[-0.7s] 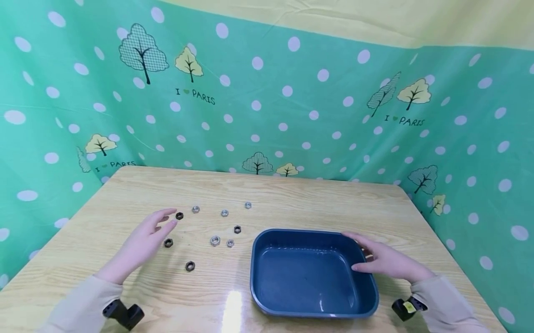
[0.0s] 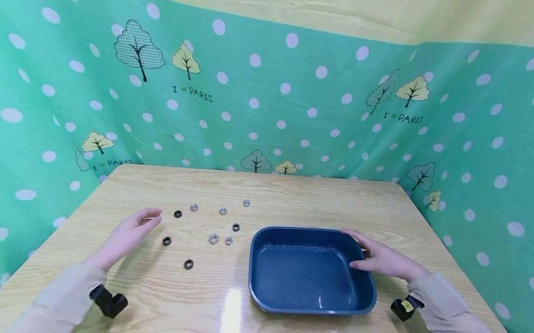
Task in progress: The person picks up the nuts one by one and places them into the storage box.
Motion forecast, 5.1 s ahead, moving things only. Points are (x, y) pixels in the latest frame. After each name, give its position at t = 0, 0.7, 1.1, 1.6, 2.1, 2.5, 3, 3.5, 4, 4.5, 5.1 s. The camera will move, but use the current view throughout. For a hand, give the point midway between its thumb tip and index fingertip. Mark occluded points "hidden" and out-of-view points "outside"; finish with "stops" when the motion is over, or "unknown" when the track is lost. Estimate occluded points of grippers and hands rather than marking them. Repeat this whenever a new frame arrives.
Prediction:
black hex nut: (167, 240) (167, 240) (167, 240) (167, 240) (167, 240) (167, 241) (167, 241) (167, 238) (164, 232) (166, 229) (188, 213)
left hand: (155, 215) (160, 232) (161, 242) (161, 244) (162, 245) (162, 245) (162, 246) (161, 244) (161, 236) (162, 232) (182, 216)

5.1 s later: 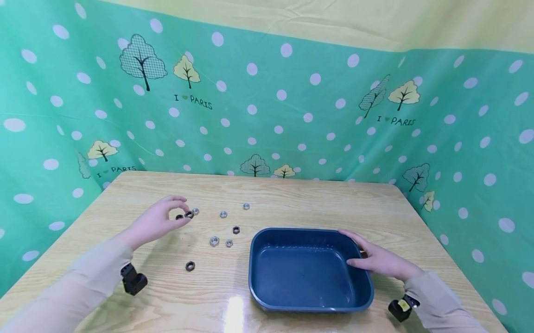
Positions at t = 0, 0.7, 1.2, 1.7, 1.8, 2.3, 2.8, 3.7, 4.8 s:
black hex nut: (189, 215) (217, 204) (238, 200) (253, 198) (257, 197) (283, 197) (301, 201) (323, 226) (328, 257)
left hand: (184, 218) (212, 208) (234, 204) (249, 202) (254, 201) (280, 202) (299, 205) (322, 231) (327, 262)

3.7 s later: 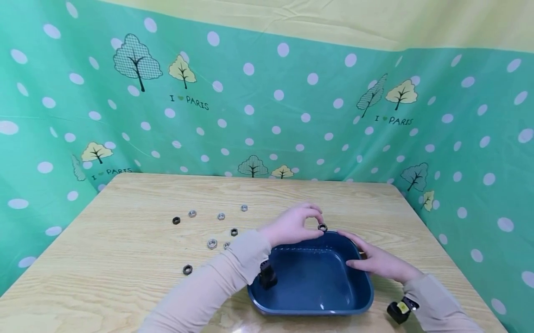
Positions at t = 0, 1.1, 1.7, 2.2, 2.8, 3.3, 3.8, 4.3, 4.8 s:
black hex nut: (322, 228) (327, 258) (322, 265) (317, 267) stops
left hand: (321, 232) (326, 264) (320, 271) (314, 272) (312, 273) (311, 274) (311, 275) (313, 274) (318, 272)

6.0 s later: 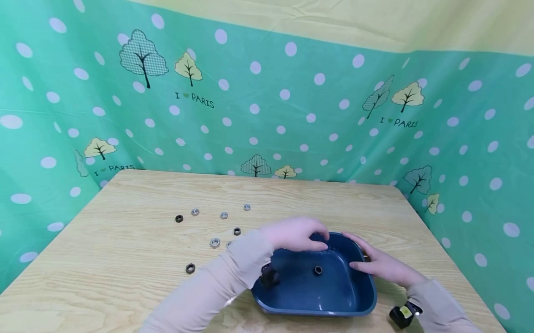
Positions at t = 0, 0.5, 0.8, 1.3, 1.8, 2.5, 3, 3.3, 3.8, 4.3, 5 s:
left hand: (325, 246) (304, 235) (291, 232) (260, 230) (229, 229) (206, 243) (197, 256) (196, 262) (193, 268) (190, 271) (188, 272)

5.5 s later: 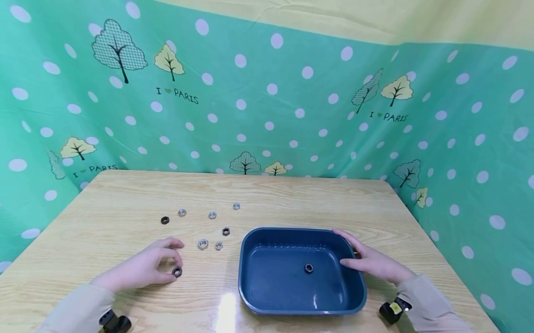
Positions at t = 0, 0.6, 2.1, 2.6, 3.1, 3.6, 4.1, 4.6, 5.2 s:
black hex nut: (177, 272) (178, 270) (181, 255) (189, 250) (199, 247) (210, 242) (224, 236) (240, 230) (258, 226)
left hand: (174, 278) (175, 277) (177, 261) (185, 255) (195, 253) (205, 247) (220, 241) (236, 235) (256, 232)

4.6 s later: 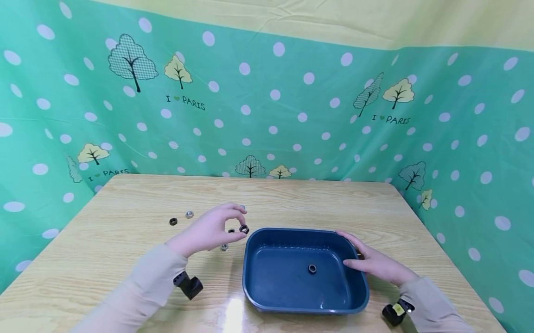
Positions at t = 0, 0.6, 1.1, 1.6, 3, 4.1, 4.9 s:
black hex nut: (244, 229) (262, 226) (275, 224) (290, 225) (311, 238) (312, 260) (302, 267)
left hand: (240, 234) (259, 231) (273, 228) (288, 229) (310, 244) (312, 267) (299, 275)

